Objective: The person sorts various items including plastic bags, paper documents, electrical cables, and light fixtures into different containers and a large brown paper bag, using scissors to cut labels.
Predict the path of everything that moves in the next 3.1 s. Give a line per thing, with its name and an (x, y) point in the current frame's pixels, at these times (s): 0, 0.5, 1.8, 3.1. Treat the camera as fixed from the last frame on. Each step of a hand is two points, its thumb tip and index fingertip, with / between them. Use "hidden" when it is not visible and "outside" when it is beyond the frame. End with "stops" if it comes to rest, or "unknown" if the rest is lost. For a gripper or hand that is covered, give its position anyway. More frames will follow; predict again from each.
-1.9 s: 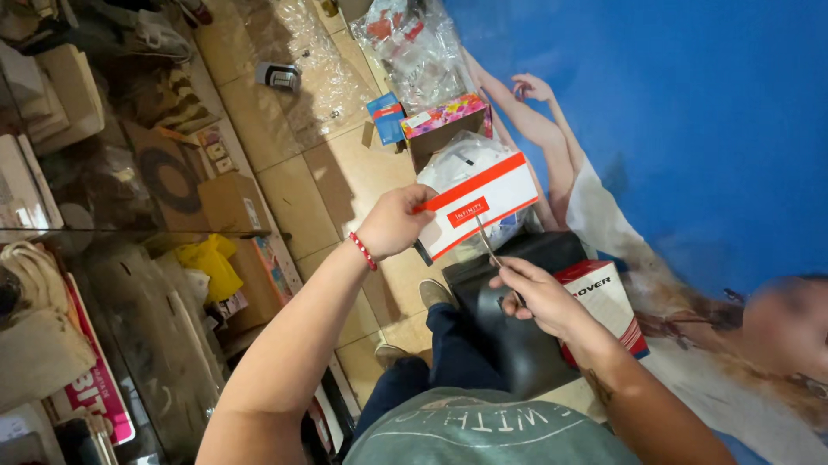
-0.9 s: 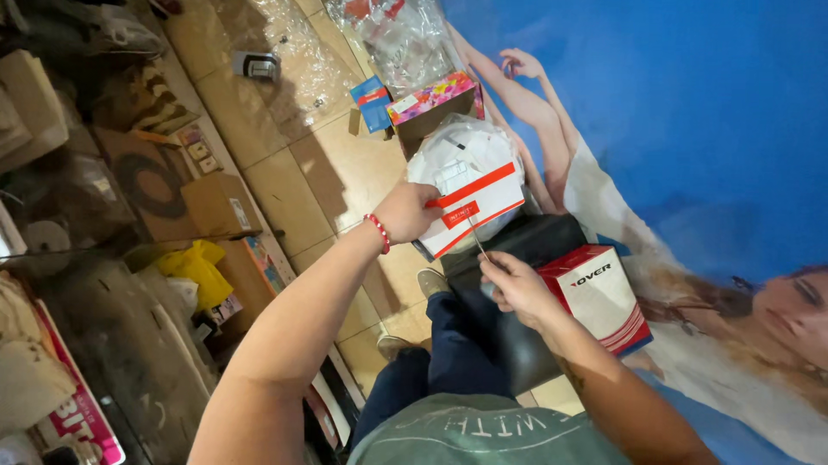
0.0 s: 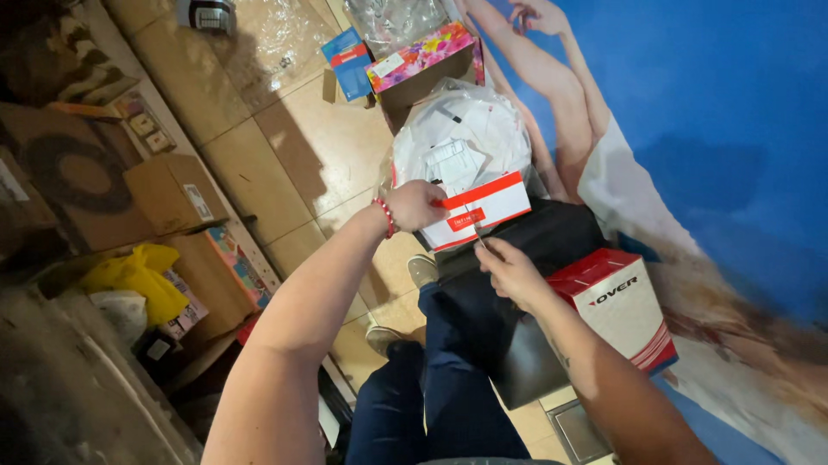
red and white label card: (474, 212) (469, 214) (453, 217) (429, 198)
black-handled scissors: (480, 236) (474, 227) (470, 212) (378, 314)
left hand: (451, 213)/(450, 206) (448, 218)/(450, 208) (453, 213)/(448, 208) (355, 319)/(357, 332)
right hand: (477, 247)/(477, 246) (469, 237)/(473, 236) (468, 228)/(474, 232) (376, 321)/(373, 325)

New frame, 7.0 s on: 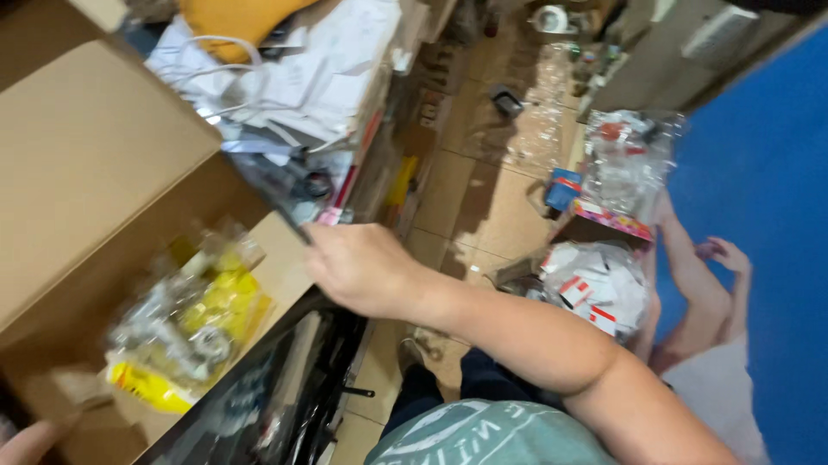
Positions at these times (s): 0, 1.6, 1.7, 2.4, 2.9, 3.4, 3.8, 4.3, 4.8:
grey and black printed packaging card: (506, 101) (506, 101) (506, 101) (506, 101) (506, 101) (506, 101) (506, 104) (524, 96) (571, 82)
left hand: (66, 394)/(64, 364) (398, 299)/(401, 291) (460, 270)/(462, 267) (529, 107)/(520, 106) (502, 120)/(501, 123) (500, 123)/(500, 127) (514, 103)/(506, 115) (523, 113)/(520, 114) (558, 111)/(554, 110)
right hand: (300, 261)/(312, 257) (480, 256)/(479, 243) (497, 256)/(495, 247) (537, 164)/(541, 172) (549, 131)/(557, 141) (526, 122)/(530, 121) (513, 130)/(515, 127) (526, 122)/(533, 124) (567, 104)/(571, 103)

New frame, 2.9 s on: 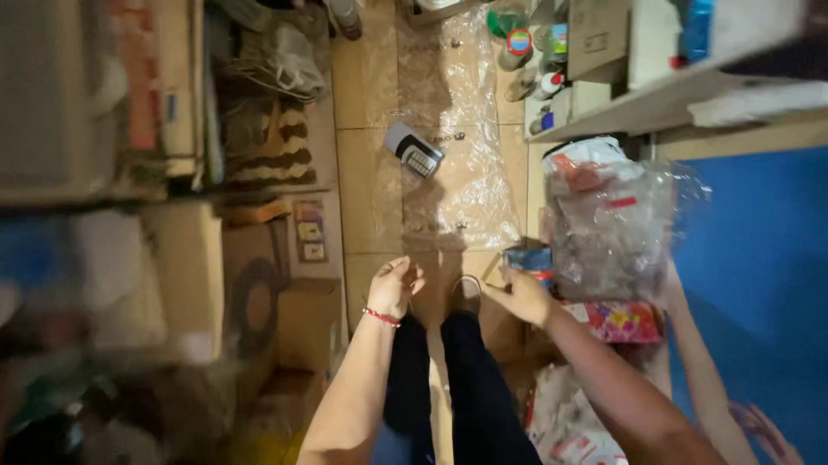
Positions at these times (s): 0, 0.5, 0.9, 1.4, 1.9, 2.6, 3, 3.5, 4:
grey and black printed packaging card: (414, 150) (414, 150) (413, 151) (433, 162) (498, 205) (571, 236) (642, 363) outside outside
left hand: (410, 258)/(410, 259) (414, 187)/(417, 187) (423, 157)/(419, 165) (441, 191)/(436, 190) (489, 248)/(483, 244) (539, 286)/(536, 264) (492, 314)/(482, 307) (561, 395)/(554, 391) (548, 407)/(531, 387)
right hand: (484, 290)/(500, 278) (450, 178)/(455, 166) (436, 176)/(439, 163) (449, 197)/(461, 189) (500, 251)/(507, 235) (549, 289)/(557, 272) (612, 400)/(622, 388) outside outside

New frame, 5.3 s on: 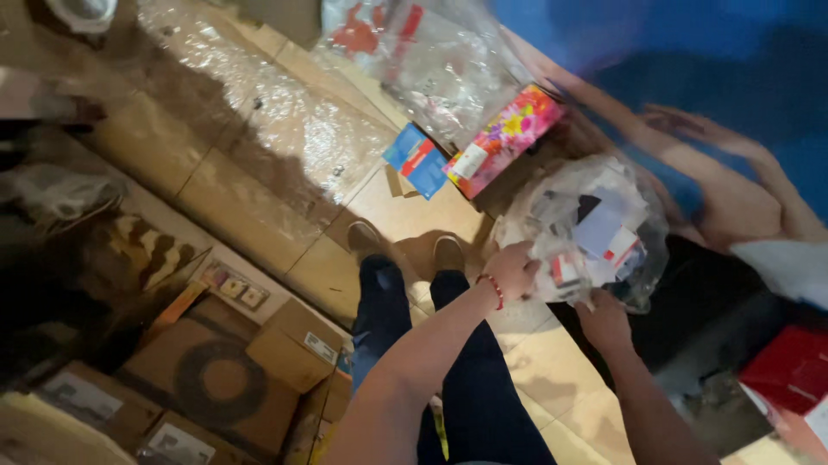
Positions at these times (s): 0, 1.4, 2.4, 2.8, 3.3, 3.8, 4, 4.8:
clear plastic bag of paper scraps: (585, 232) (543, 244) stops
shallow cardboard tray of cables: outside outside outside outside (128, 1) (129, 0) (112, 5) (113, 15)
large round white light fixture in plastic wrap: (81, 9) (81, 9) (81, 9) (81, 9) (81, 9) (98, 5) (72, 7) (77, 21)
left hand: (541, 263)/(533, 244) (288, 225)/(295, 223) (194, 168)/(211, 176) (150, 98)/(173, 109) (125, 57)/(146, 68) (128, 49)/(143, 64) (114, 49)/(130, 64) (161, 64)/(175, 81)
right hand: (576, 299)/(592, 289) (402, 193)/(417, 191) (214, 131)/(229, 123) (197, 65)/(203, 62) (191, 35)/(207, 39) (163, 37)/(163, 40) outside/(124, 10) (119, 10)/(128, 15)

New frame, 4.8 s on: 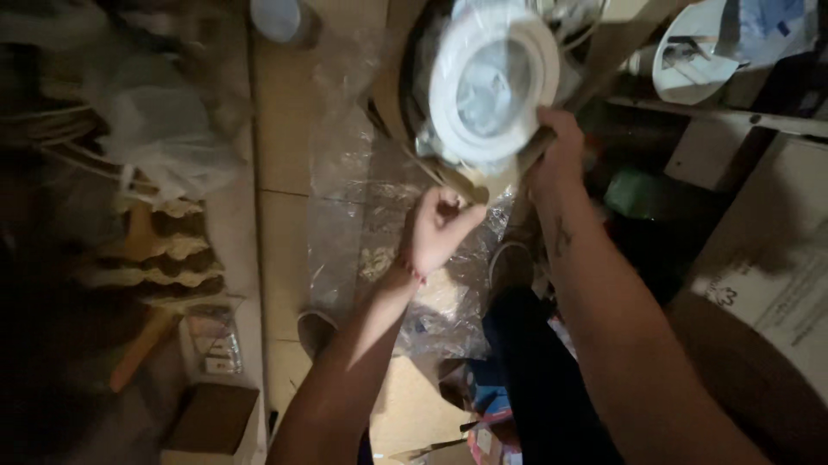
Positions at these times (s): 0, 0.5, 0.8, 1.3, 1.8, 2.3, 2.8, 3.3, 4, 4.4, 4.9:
shallow cardboard tray of cables: (498, 71) (462, 287) outside outside hidden outside outside outside outside outside outside
large round white light fixture in plastic wrap: (492, 85) (449, 345) outside hidden hidden hidden outside outside outside hidden hidden
left hand: (483, 201)/(460, 201) (306, 344)/(324, 307) outside/(355, 416) outside unknown
right hand: (524, 112)/(516, 110) (498, 304)/(495, 312) outside/(504, 418) outside unknown

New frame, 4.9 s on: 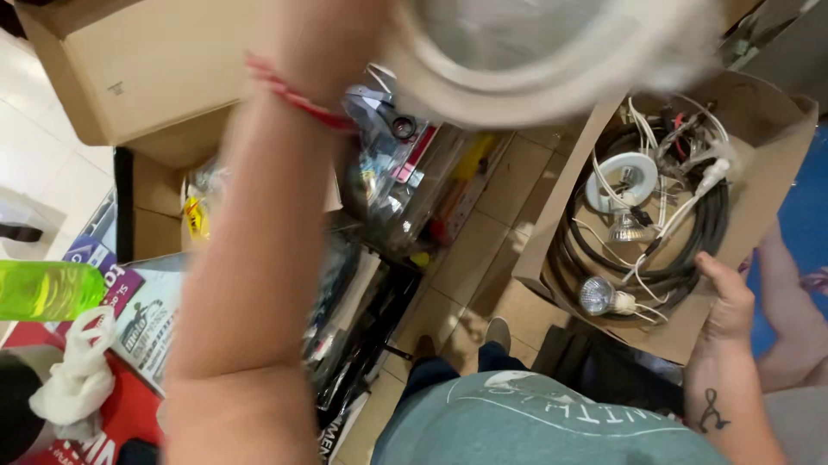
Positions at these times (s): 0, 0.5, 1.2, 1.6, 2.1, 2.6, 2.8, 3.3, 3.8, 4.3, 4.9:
shallow cardboard tray of cables: (662, 207) (614, 235) (562, 276) (557, 281) (535, 276) (510, 277) (513, 276) (511, 279) (493, 274) (491, 274) (471, 268)
large round white light fixture in plastic wrap: (530, 26) (198, 137) (289, 178) (262, 225) stops
small white recessed spotlight with wires: (621, 182) (590, 213) (534, 250) (525, 256) (522, 257) (491, 260) (481, 267) (494, 236) (442, 183) (501, 280) (516, 294)
left hand: outside/(459, 15) (208, 83)/(188, 58) (294, 151)/(260, 109) (371, 163)/(365, 116) (499, 302)/(541, 222) (472, 291)/(493, 246) (482, 285)/(497, 255) (504, 242)/(522, 213) (434, 177)/(450, 162) (511, 278)/(510, 255) (525, 285)/(512, 270)
right hand: (702, 257)/(701, 249) (657, 299)/(657, 295) (605, 337)/(610, 310) (592, 343)/(607, 311) (570, 331)/(598, 298) (544, 330)/(567, 297) (546, 326)/(565, 295) (545, 323)/(564, 297) (530, 313)/(538, 292) (523, 317)/(539, 288) (513, 317)/(536, 282)

